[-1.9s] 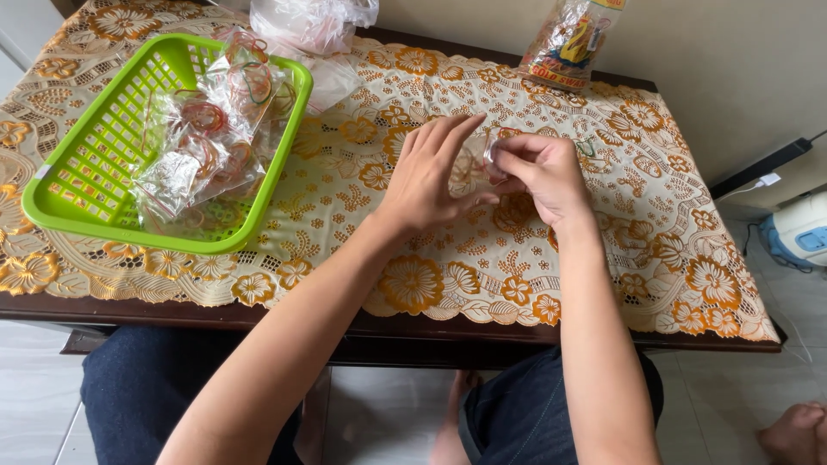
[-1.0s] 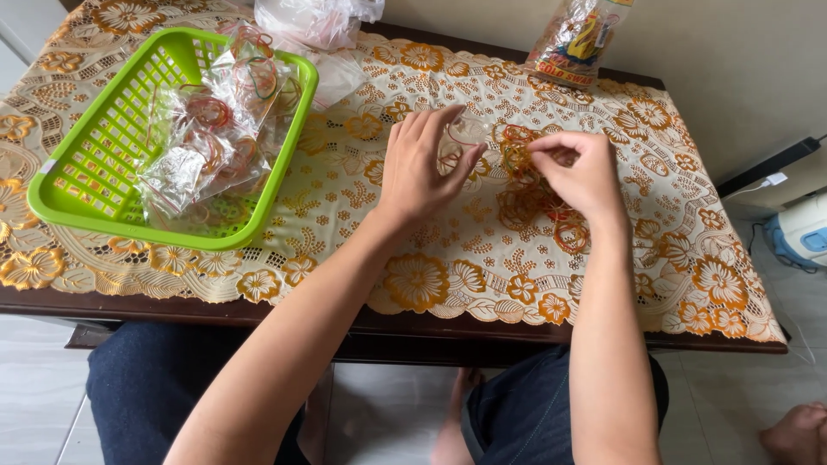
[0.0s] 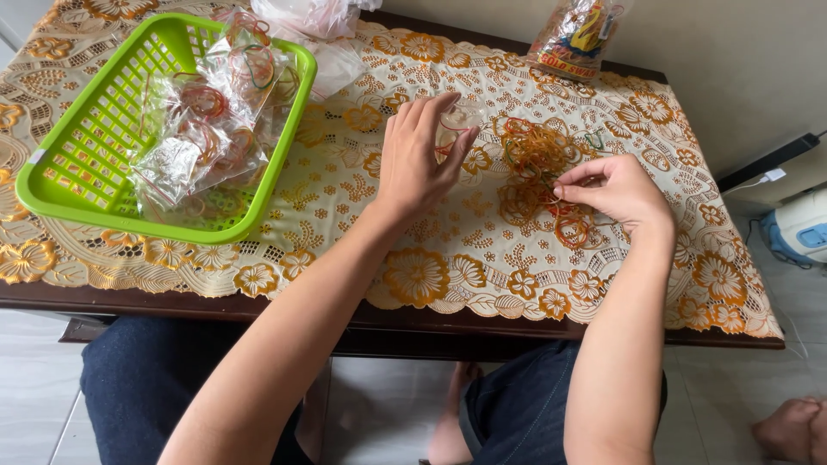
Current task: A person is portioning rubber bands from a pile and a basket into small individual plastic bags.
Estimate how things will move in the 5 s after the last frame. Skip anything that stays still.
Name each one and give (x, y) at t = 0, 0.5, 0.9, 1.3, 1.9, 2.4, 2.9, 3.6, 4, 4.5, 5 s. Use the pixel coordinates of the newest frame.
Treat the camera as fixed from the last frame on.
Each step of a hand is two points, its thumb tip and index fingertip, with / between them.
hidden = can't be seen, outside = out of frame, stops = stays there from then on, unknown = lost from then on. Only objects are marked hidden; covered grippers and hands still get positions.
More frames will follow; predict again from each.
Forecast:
small clear zip bag with rubber bands: (456, 127) (463, 132) (469, 135) (475, 140) (487, 152) (484, 150) (484, 147) (467, 140) (470, 143) (468, 138) (445, 123)
red rubber band: (556, 204) (585, 164) (580, 159) (575, 146) (527, 139) (498, 149) (481, 154) hidden hidden hidden hidden
left hand: (475, 131)/(457, 96) (484, 140)/(466, 97) (487, 145)/(471, 102) (494, 157)/(478, 110) (509, 173)/(496, 124) (504, 172)/(495, 124) (500, 167)/(487, 118) (482, 147)/(473, 114) (489, 152)/(476, 113) (484, 154)/(471, 114) (459, 132)/(445, 93)
right hand: (560, 195)/(559, 180) (588, 144)/(594, 141) (583, 141)/(584, 141) (585, 132)/(580, 132) (542, 129)/(540, 126) (503, 135)/(510, 131) (523, 118)/(512, 125) (544, 182)/(540, 171) (542, 179)/(537, 168) (562, 157)/(553, 146) (494, 141)/(477, 136)

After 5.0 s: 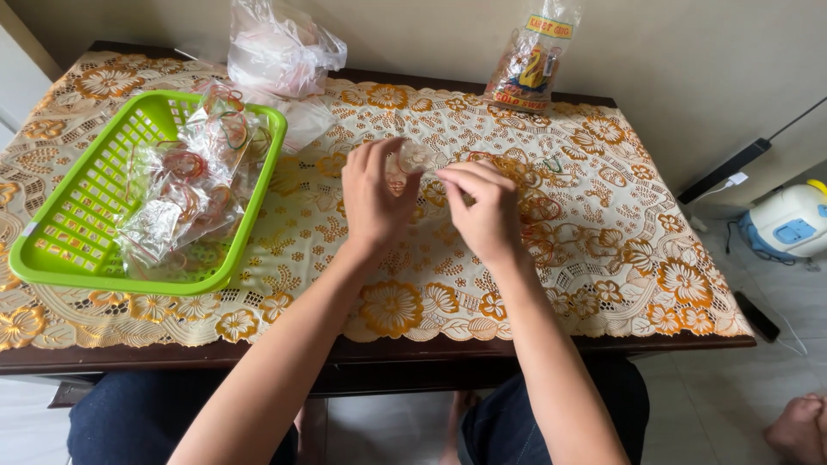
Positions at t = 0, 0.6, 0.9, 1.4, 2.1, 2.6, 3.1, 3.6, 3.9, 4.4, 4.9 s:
small clear zip bag with rubber bands: (406, 164) (423, 179) (430, 186) (432, 190) (432, 179) (441, 169) (441, 170) (433, 175) (430, 175) (428, 179) (435, 173)
green rubber band: hidden (446, 172) (446, 180) (437, 184) (429, 185) (449, 174) (446, 173) (436, 177) (423, 179) stops
left hand: (419, 171)/(402, 138) (437, 193)/(424, 150) (441, 201)/(439, 156) (444, 203)/(440, 166) (443, 194)/(428, 149) (455, 203)/(438, 160) (455, 196)/(426, 141) (447, 193)/(427, 137) (447, 205)/(428, 141) (433, 187)/(430, 145) (439, 187)/(432, 146)
right hand: (449, 177)/(433, 174) (458, 166)/(460, 157) (452, 169)/(452, 160) (445, 176)/(436, 159) (441, 178)/(452, 156) (472, 162)/(479, 150) (471, 160)/(476, 146) (463, 169)/(467, 156) (442, 183)/(445, 174) (431, 183)/(436, 175) (466, 168)/(460, 169)

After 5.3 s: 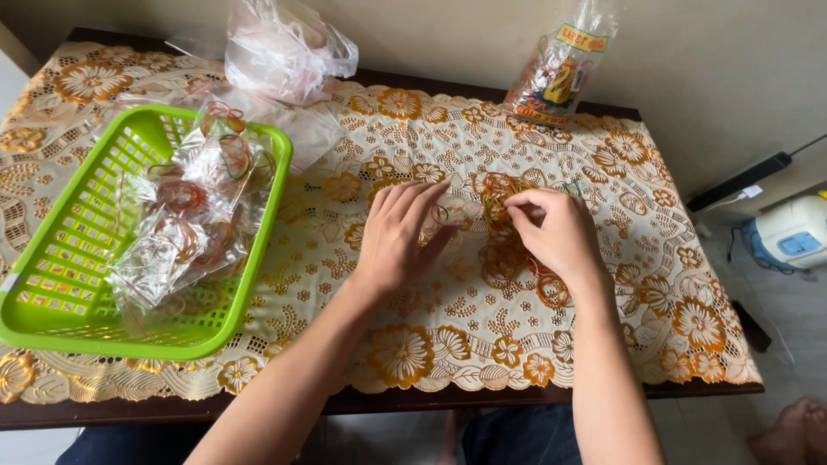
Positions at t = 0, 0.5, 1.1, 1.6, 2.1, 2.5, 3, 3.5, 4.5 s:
small clear zip bag with rubber bands: (447, 216) (452, 212) (450, 213) (453, 214) (456, 212) (451, 218) (457, 218) (468, 232) (469, 233)
yellow rubber band: hidden hidden hidden (516, 207) (519, 198) (488, 208) (470, 217) (473, 233) hidden
left hand: (451, 226)/(446, 184) (465, 220)/(452, 175) (461, 228)/(459, 184) (462, 227)/(455, 181) (467, 229)/(458, 181) (469, 228)/(457, 181) (466, 235)/(463, 188) (477, 246)/(478, 208) (471, 246)/(473, 204)
right hand: (514, 210)/(505, 205) (514, 225)/(511, 222) (511, 219)/(513, 217) (521, 202)/(526, 195) (527, 190)/(533, 186) (498, 200)/(504, 193) (475, 216)/(477, 211) (474, 232)/(482, 222) (478, 229)/(478, 209)

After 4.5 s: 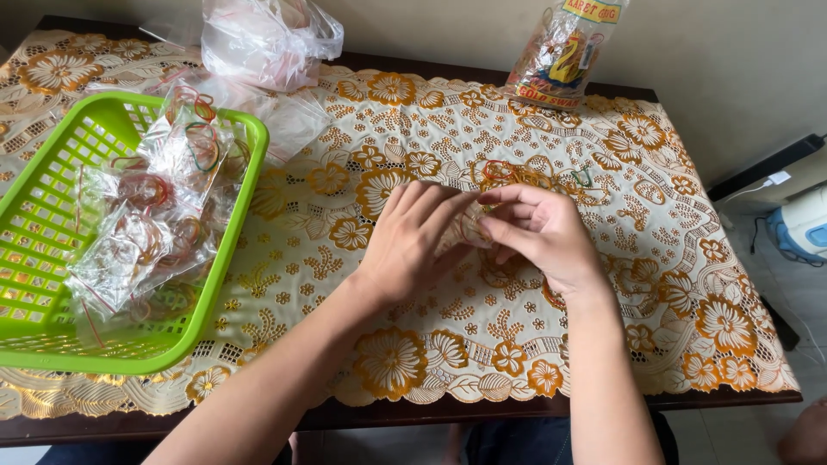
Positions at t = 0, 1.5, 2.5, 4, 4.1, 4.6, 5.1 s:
small clear zip bag with rubber bands: (467, 229) (463, 221) (469, 229) (449, 201) (449, 200) (456, 205) (458, 211)
red rubber band: (499, 171) (499, 171) (499, 171) (507, 172) (511, 172) (512, 191) (488, 204)
left hand: (469, 242)/(470, 196) (468, 238)/(463, 187) (476, 240)/(472, 201) (463, 213)/(443, 175) (462, 215)/(443, 175) (466, 223)/(451, 180) (468, 226)/(459, 183)
right hand: (476, 224)/(477, 202) (487, 211)/(483, 207) (489, 222)/(490, 211) (534, 180)/(524, 181) (541, 177)/(532, 179) (538, 187)/(527, 186) (512, 198)/(506, 203)

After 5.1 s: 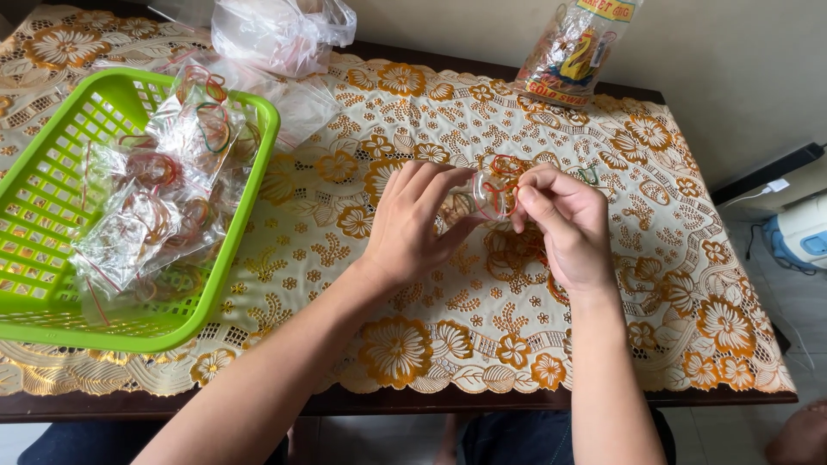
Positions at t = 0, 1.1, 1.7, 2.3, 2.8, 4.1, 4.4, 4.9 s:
small clear zip bag with rubber bands: (470, 201) (485, 226) (490, 239) (473, 226) (494, 205) (469, 217) stops
left hand: (479, 217)/(472, 173) (488, 239)/(492, 198) (492, 221)/(493, 213) (462, 198)/(465, 199) (489, 222)/(479, 211) (464, 187)/(468, 191) (453, 178)/(457, 185) (462, 177)/(465, 181)
right hand: (524, 190)/(518, 195) (484, 226)/(489, 217) (496, 230)/(500, 216) (513, 198)/(509, 186) (516, 183)/(515, 185) (490, 204)/(494, 205) (504, 198)/(509, 198) (505, 198)/(508, 202)

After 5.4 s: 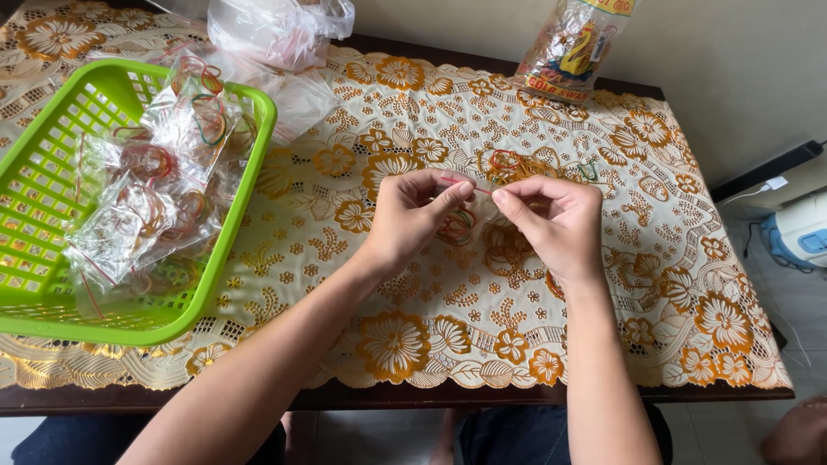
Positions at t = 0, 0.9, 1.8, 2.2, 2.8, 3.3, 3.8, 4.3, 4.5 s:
small clear zip bag with rubber bands: (460, 217) (227, 43) (185, 127) stops
empty small clear zip bag: hidden hidden (349, 125) (382, 142) (397, 140) (477, 157) (452, 172) (454, 168) (456, 165)
left hand: (477, 183)/(475, 182) (319, 94)/(233, 64) (409, 175)/(376, 136) (395, 182)/(380, 160) (382, 150)/(385, 146) (471, 195)/(467, 188) (482, 211)/(481, 205) (475, 213)/(473, 197) (472, 205)/(466, 202)
right hand: (495, 191)/(499, 194) (525, 174)/(526, 170) (506, 187)/(504, 185) (503, 195)/(499, 193) (498, 200)/(494, 198) (479, 193)/(476, 188) (486, 189)/(474, 195) (470, 198)/(465, 193) (482, 195)/(469, 192)

